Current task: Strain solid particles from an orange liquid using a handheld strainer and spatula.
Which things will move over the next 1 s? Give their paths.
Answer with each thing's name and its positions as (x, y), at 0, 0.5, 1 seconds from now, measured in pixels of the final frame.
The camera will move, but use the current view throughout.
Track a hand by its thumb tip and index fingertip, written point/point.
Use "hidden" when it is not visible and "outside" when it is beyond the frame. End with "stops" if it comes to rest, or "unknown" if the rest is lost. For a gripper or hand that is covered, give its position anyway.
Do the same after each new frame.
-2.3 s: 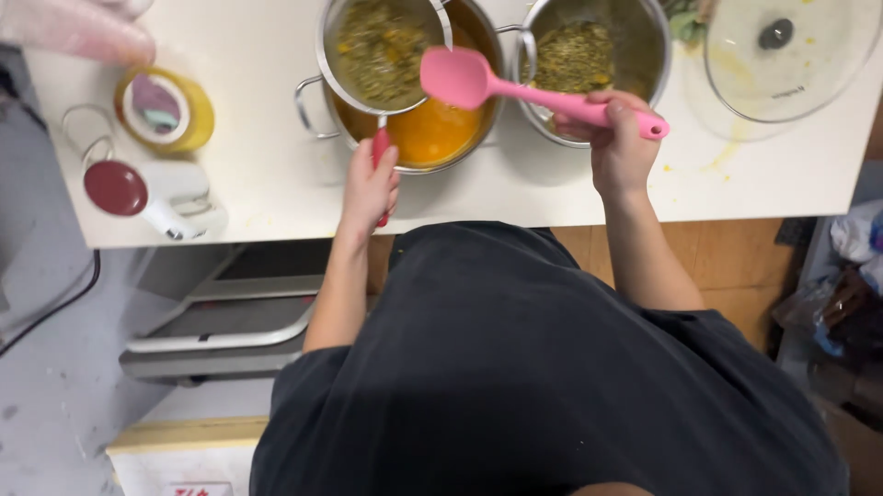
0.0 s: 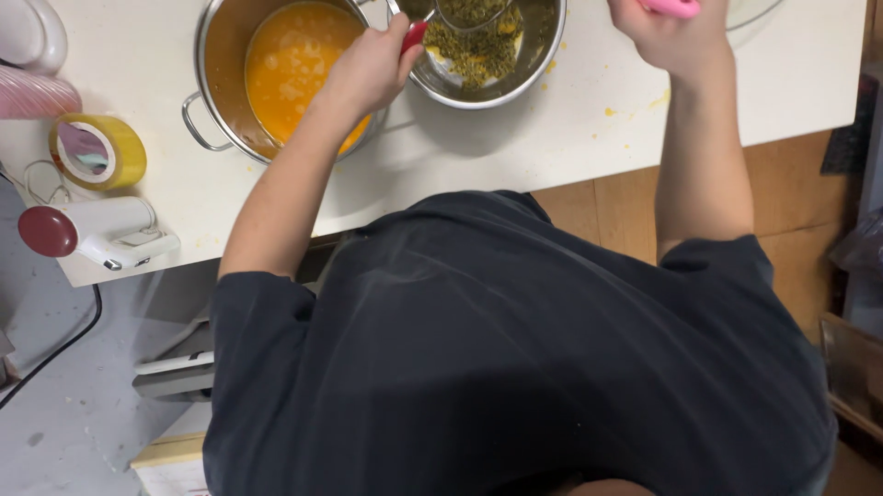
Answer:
metal strainer with red handle: (453, 11) (452, 15) (424, 12)
pink silicone spatula: hidden (617, 20) (642, 26)
left hand: (419, 51)/(404, 33) (421, 48)/(403, 31) (418, 30)/(407, 6)

